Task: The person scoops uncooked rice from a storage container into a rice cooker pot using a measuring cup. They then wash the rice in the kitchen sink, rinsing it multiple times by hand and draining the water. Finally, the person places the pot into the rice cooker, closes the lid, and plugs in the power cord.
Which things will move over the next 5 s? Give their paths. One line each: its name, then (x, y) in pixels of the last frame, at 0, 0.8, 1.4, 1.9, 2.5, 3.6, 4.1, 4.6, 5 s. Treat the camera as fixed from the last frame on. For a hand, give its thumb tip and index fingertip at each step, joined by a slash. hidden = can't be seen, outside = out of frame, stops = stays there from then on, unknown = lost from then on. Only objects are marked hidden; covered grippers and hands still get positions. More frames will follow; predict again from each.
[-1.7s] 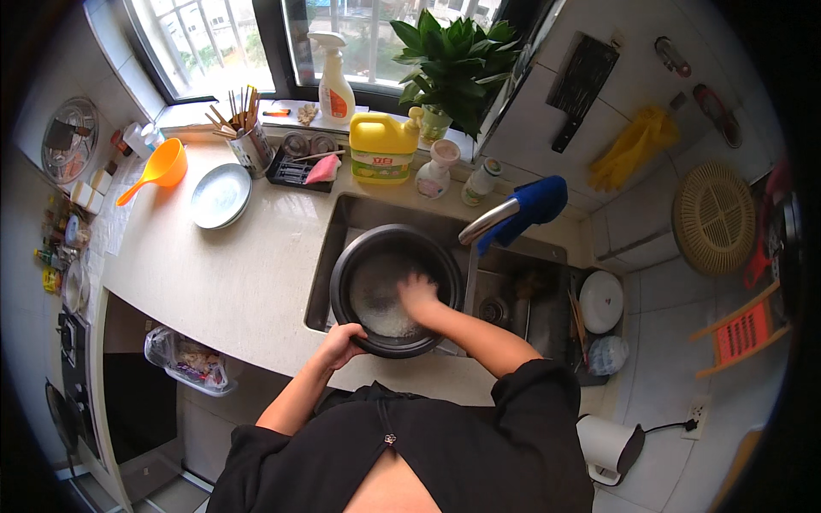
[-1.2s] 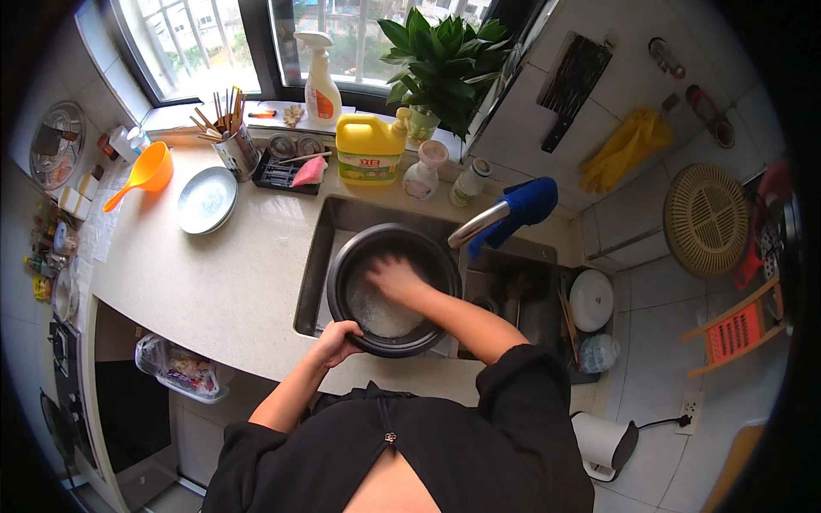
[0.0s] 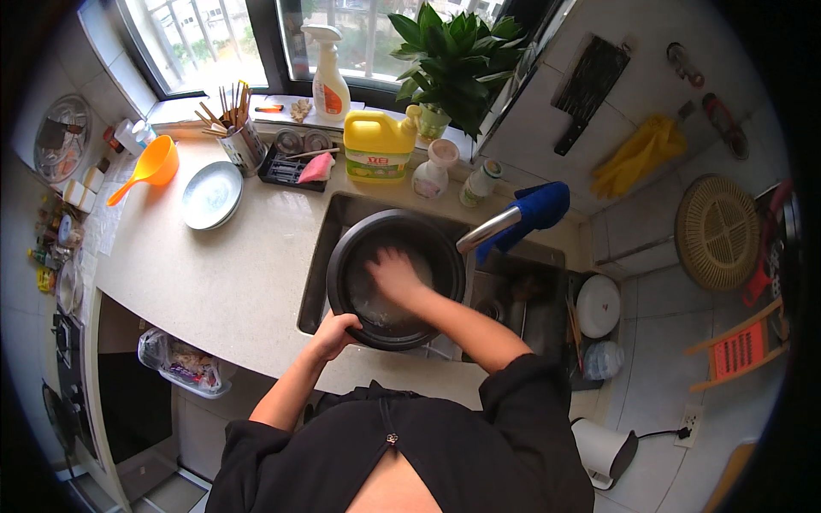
black rice cooker inner pot: (395, 280) (383, 259) (375, 254) (367, 249) (373, 253) (367, 262) (360, 264) stops
left hand: (359, 323)/(364, 310) (347, 307)/(346, 284) (341, 303)/(337, 274) (336, 297)/(332, 273) (340, 303)/(335, 273) (346, 309)/(309, 269) (344, 312)/(301, 273) (347, 317)/(303, 276) (345, 323)/(302, 276)
right hand: (377, 277)/(371, 267) (396, 275)/(395, 270) (385, 295)/(375, 290) (385, 301)/(380, 297) (384, 282)/(385, 278) (386, 309)/(384, 306) (379, 309)/(376, 307) stops

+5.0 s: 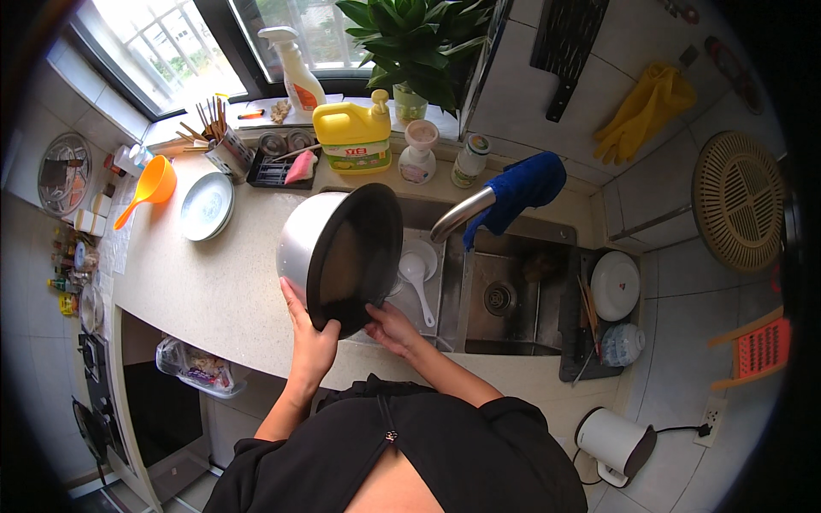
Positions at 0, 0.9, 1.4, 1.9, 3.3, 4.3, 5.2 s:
black rice cooker inner pot: (343, 260) (334, 255) (333, 257) (361, 268) (396, 260) (385, 258) (403, 270)
right hand: (367, 304)/(365, 302) (359, 299)/(352, 293) (356, 299)/(351, 293) (399, 311)/(400, 306) (459, 281)/(456, 270) (429, 284)/(431, 271) (443, 294)/(447, 283)

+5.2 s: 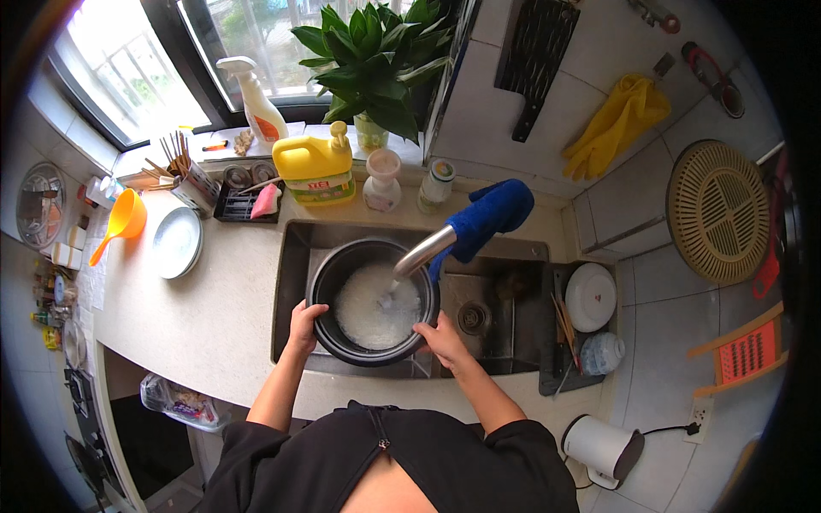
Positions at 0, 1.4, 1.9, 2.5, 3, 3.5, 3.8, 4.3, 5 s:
black rice cooker inner pot: (373, 301) (348, 307) (342, 312) (323, 318) (322, 324) (329, 322) stops
left hand: (325, 307)/(326, 298) (303, 324)/(299, 317) (288, 315)/(299, 315) (263, 327)/(274, 326) (261, 334)/(268, 332) (270, 339)/(273, 337) (270, 341)/(273, 341) stops
right hand: (415, 324)/(418, 311) (481, 291)/(474, 288) (344, 327)/(337, 321) (336, 342)/(335, 337) (305, 341)/(306, 335) (318, 362)/(309, 356) (319, 387)/(311, 378) (347, 372)/(341, 367) (295, 375)/(284, 370)

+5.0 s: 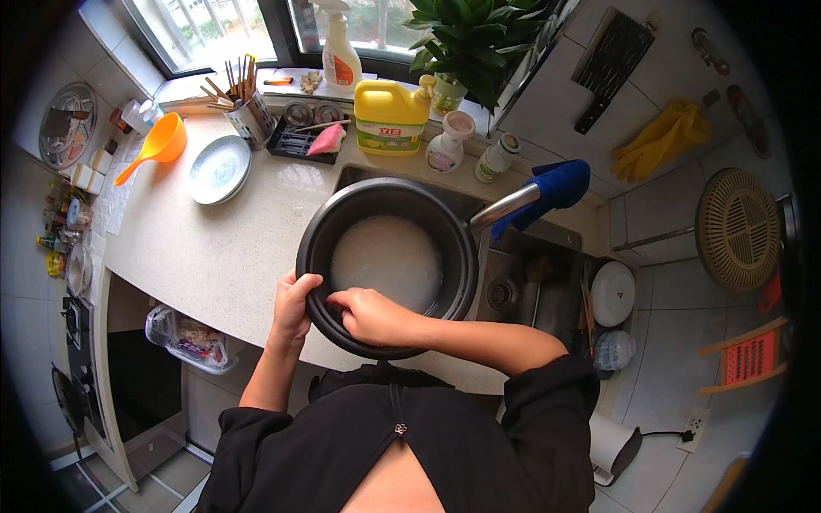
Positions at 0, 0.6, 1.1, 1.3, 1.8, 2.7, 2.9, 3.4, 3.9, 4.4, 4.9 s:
black rice cooker inner pot: (387, 268) (389, 265) (374, 253) (374, 254) (381, 276) (377, 279) (379, 281) (385, 309) (405, 349) (420, 362) (413, 355)
blue cloth: (550, 191) (550, 191) (550, 191) (550, 191) (550, 191) (595, 202) (606, 216) (587, 313) (531, 317) (358, 294) (490, 338)
left hand: (317, 277)/(319, 275) (322, 278)/(328, 273) (313, 274)/(319, 267) (313, 273)/(319, 264) (320, 287)/(325, 283) (313, 296)/(315, 293) (316, 299)/(318, 295) (311, 320)/(317, 312) (335, 344)/(346, 328) (352, 353)/(361, 342) (346, 357)/(357, 345)
right hand: (345, 311)/(331, 306) (399, 269)/(405, 269) (474, 289)/(478, 289) (480, 288)/(484, 290) (525, 235)/(519, 228) (621, 218)/(606, 188) (625, 250)/(623, 223) (609, 308)/(609, 291) (534, 307)/(528, 291) (367, 310)/(367, 300) (473, 334)/(473, 320)

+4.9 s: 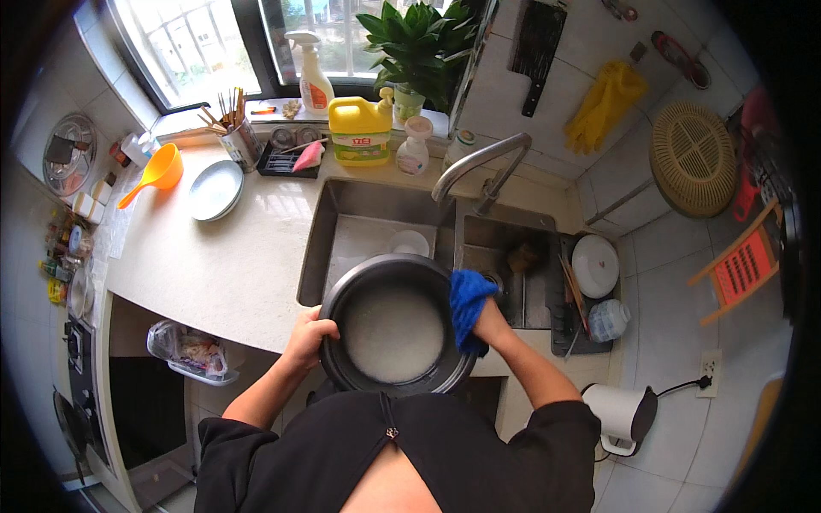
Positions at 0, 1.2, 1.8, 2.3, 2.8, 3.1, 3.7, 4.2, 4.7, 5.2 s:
black rice cooker inner pot: (398, 326) (357, 261) (350, 257) (330, 236) (340, 222) (363, 253) (419, 321) (419, 328) (419, 318) (383, 279)
blue cloth: (471, 305) (457, 287) (425, 301) (427, 330) (449, 248) (484, 248) (438, 204) (360, 292) (297, 364) (346, 397)
left hand: (335, 333)/(345, 321) (280, 253)/(292, 254) (297, 285)/(291, 274) (268, 270)/(263, 265) (261, 264)/(255, 258) (276, 286)/(269, 284) (328, 297)/(329, 291) (338, 286)/(313, 294) (331, 304)/(319, 296) (304, 298)/(304, 273)
right hand: (454, 306)/(453, 292) (434, 279)/(437, 276) (439, 285)/(418, 283) (430, 323)/(418, 300) (427, 210)/(427, 180) (440, 226)/(439, 193) (450, 232)/(443, 210) (435, 264)/(426, 248) (415, 301)/(406, 290) (391, 345)/(382, 339)

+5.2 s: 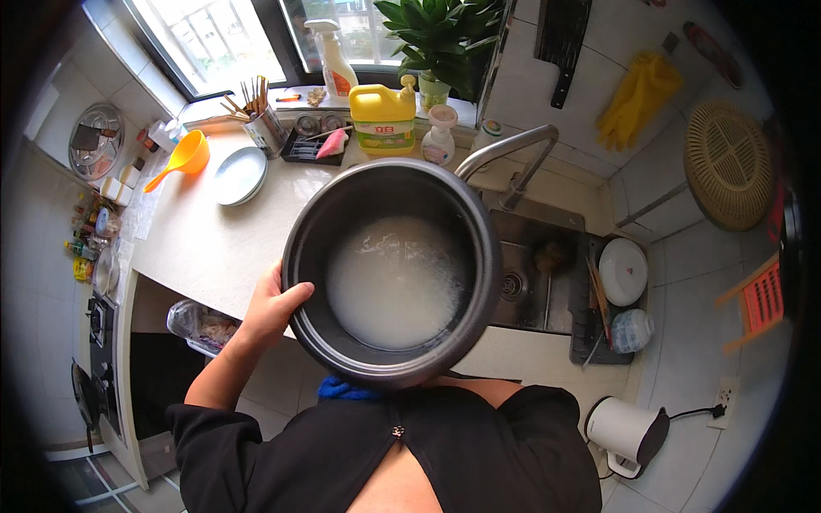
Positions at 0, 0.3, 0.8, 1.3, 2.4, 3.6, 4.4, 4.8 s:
black rice cooker inner pot: (393, 273) (363, 267) (363, 288) (394, 311) (366, 256) (396, 307) (402, 308) (405, 307)
blue cloth: (346, 389) (418, 369) (481, 341) (498, 275) (463, 326) (579, 219) (537, 176) (494, 151)
left hand: (310, 288)/(314, 262) (291, 291)/(294, 268) (298, 318)/(304, 300) (317, 328)/(319, 299) (299, 296)/(300, 285) (324, 326)/(330, 301) (330, 327)/(337, 302) (333, 328)/(339, 301)
right hand: (397, 341)/(390, 333) (405, 353)/(397, 348) (461, 322)/(449, 318) (465, 257)/(464, 251) (420, 319)/(427, 304) (563, 242)/(560, 201) (565, 224)/(568, 221) (531, 139)/(530, 115)

